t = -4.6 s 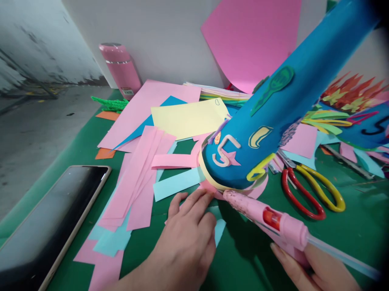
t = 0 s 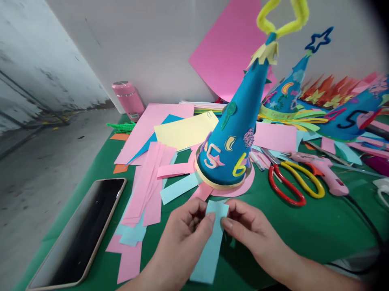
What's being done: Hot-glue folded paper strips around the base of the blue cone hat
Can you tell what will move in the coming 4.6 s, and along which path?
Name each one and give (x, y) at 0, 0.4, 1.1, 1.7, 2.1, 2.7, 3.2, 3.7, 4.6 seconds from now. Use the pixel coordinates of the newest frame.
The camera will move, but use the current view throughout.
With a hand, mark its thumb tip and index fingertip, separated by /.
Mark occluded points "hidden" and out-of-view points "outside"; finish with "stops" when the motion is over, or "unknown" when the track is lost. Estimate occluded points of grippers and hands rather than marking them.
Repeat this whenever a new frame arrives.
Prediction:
blue cone hat with yellow star: (236, 129) (234, 133) (247, 127) (248, 125) (248, 125) (246, 125) (245, 126) (242, 128) (237, 132)
folded light blue paper strip: (211, 242) (241, 196) (239, 227) stops
left hand: (214, 210)/(213, 222) (208, 210)/(212, 193) (216, 216)/(224, 205) (219, 217)/(228, 201) (222, 214)/(228, 201) (220, 216)/(229, 201) (222, 214)/(229, 202) (225, 219)/(229, 201) (228, 216)/(231, 193)
right hand: (225, 217)/(227, 225) (252, 181)/(248, 183) (241, 205)/(241, 198) (236, 202)/(236, 205) (237, 202)/(238, 205) (238, 202)/(237, 204) (238, 203)/(236, 197) (242, 210)/(231, 203) (243, 209)/(232, 201)

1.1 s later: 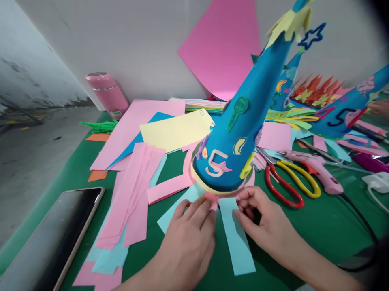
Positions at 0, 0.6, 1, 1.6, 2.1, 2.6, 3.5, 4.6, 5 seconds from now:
blue cone hat with yellow star: (243, 125) (244, 123) (244, 123) (242, 123) (241, 124) (237, 126) (231, 131) (226, 131) (229, 129)
left hand: (211, 227)/(220, 212) (214, 228)/(224, 208) (217, 224)/(224, 208) (216, 226)/(225, 208) (218, 224)/(225, 209) (221, 229)/(225, 208) (225, 227)/(227, 199) (223, 221)/(226, 202) (222, 222)/(225, 203)
right hand: (238, 212)/(238, 204) (233, 209)/(233, 213) (234, 208)/(235, 212) (235, 208)/(234, 211) (236, 210)/(233, 203) (240, 218)/(227, 209) (241, 217)/(229, 208) (243, 218)/(228, 204) (239, 217)/(222, 201)

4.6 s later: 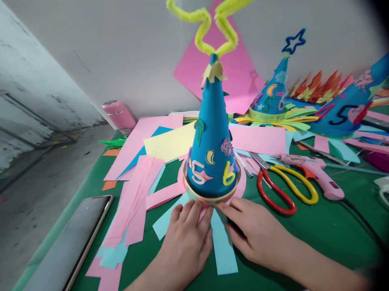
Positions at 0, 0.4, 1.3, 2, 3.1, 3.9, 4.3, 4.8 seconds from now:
blue cone hat with yellow star: (212, 141) (216, 139) (217, 141) (214, 143) (211, 140) (208, 156) stops
folded light blue paper strip: (223, 244) (223, 244) (222, 240) (223, 241) (171, 227) stops
left hand: (210, 227)/(215, 209) (209, 228)/(214, 210) (209, 227)/(213, 207) (210, 227)/(214, 208) (165, 268)/(175, 250) (199, 241)/(199, 217) (144, 205)/(140, 195) (139, 184)/(133, 181)
right hand: (228, 224)/(216, 211) (226, 224)/(211, 208) (230, 221)/(221, 210) (228, 219)/(218, 208) (203, 156)/(216, 93) (213, 170)/(248, 111) (261, 177)/(276, 152) (257, 179)/(266, 156)

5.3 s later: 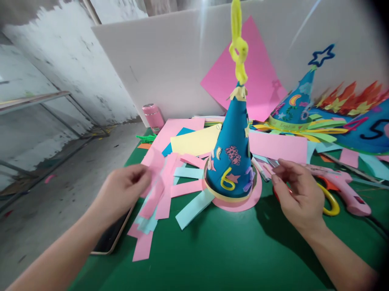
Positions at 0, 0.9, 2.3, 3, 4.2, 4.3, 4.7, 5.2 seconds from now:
pink paper strip: (153, 178) (245, 240) (247, 240) (242, 215) (235, 220) (234, 218) (234, 224) (233, 225)
left hand: (154, 176)/(152, 184) (241, 226)/(239, 241) (242, 221)/(242, 226) (243, 232)/(234, 205) (240, 202)/(248, 218) (238, 203)/(245, 217) (234, 210)/(239, 226) (234, 210)/(234, 218)
right hand: (273, 179)/(278, 162) (261, 218)/(247, 207) (245, 226)/(265, 249) (249, 223)/(257, 239) (243, 199)/(242, 208) (240, 200)/(241, 208) (237, 199)/(237, 210) (236, 201)/(237, 212)

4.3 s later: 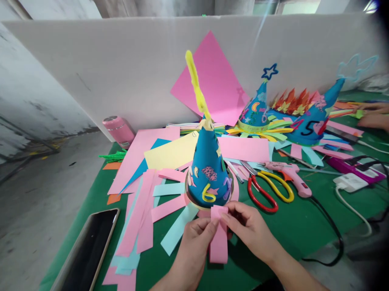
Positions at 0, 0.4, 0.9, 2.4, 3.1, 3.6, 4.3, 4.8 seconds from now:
pink paper strip: (219, 235) (219, 240) (219, 242) (233, 223) (236, 221) (224, 245) (219, 256) (233, 271)
left hand: (220, 218)/(228, 229) (218, 225)/(224, 239) (218, 225)/(219, 232) (231, 238)/(229, 261) (230, 243)/(242, 261) (227, 239)/(225, 251) (219, 231)/(215, 243) (235, 252)/(233, 267)
right hand: (222, 215)/(223, 222) (219, 214)/(220, 224) (218, 217)/(221, 226) (236, 203)/(234, 205) (238, 201)/(237, 205) (223, 220)/(226, 228) (223, 219)/(227, 229) (296, 182)/(298, 172)

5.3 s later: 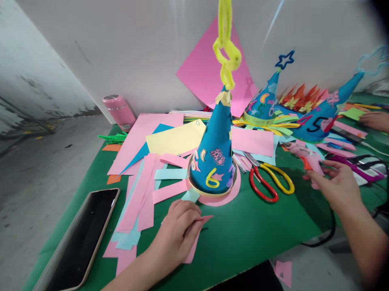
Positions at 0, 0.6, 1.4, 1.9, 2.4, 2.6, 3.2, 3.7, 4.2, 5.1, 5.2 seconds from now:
pink hot glue gun: (309, 159) (276, 213) (238, 210) (228, 215) (227, 214) (226, 214) (228, 214) (228, 213) (234, 214) (242, 219) (244, 223)
pink paper strip: (195, 238) (183, 245) (182, 247) (186, 248) stops
left hand: (201, 221)/(205, 226) (192, 218)/(193, 223) (189, 216)/(191, 222) (192, 218)/(196, 224) stops
right hand: (305, 168)/(317, 161) (279, 234)/(275, 220) (243, 233)/(237, 218) (242, 236)/(231, 217) (241, 232)/(229, 212) (240, 232)/(229, 210) (242, 233)/(231, 213) (241, 233)/(231, 215) (247, 235)/(236, 217) (256, 238)/(244, 215) (259, 238)/(248, 218)

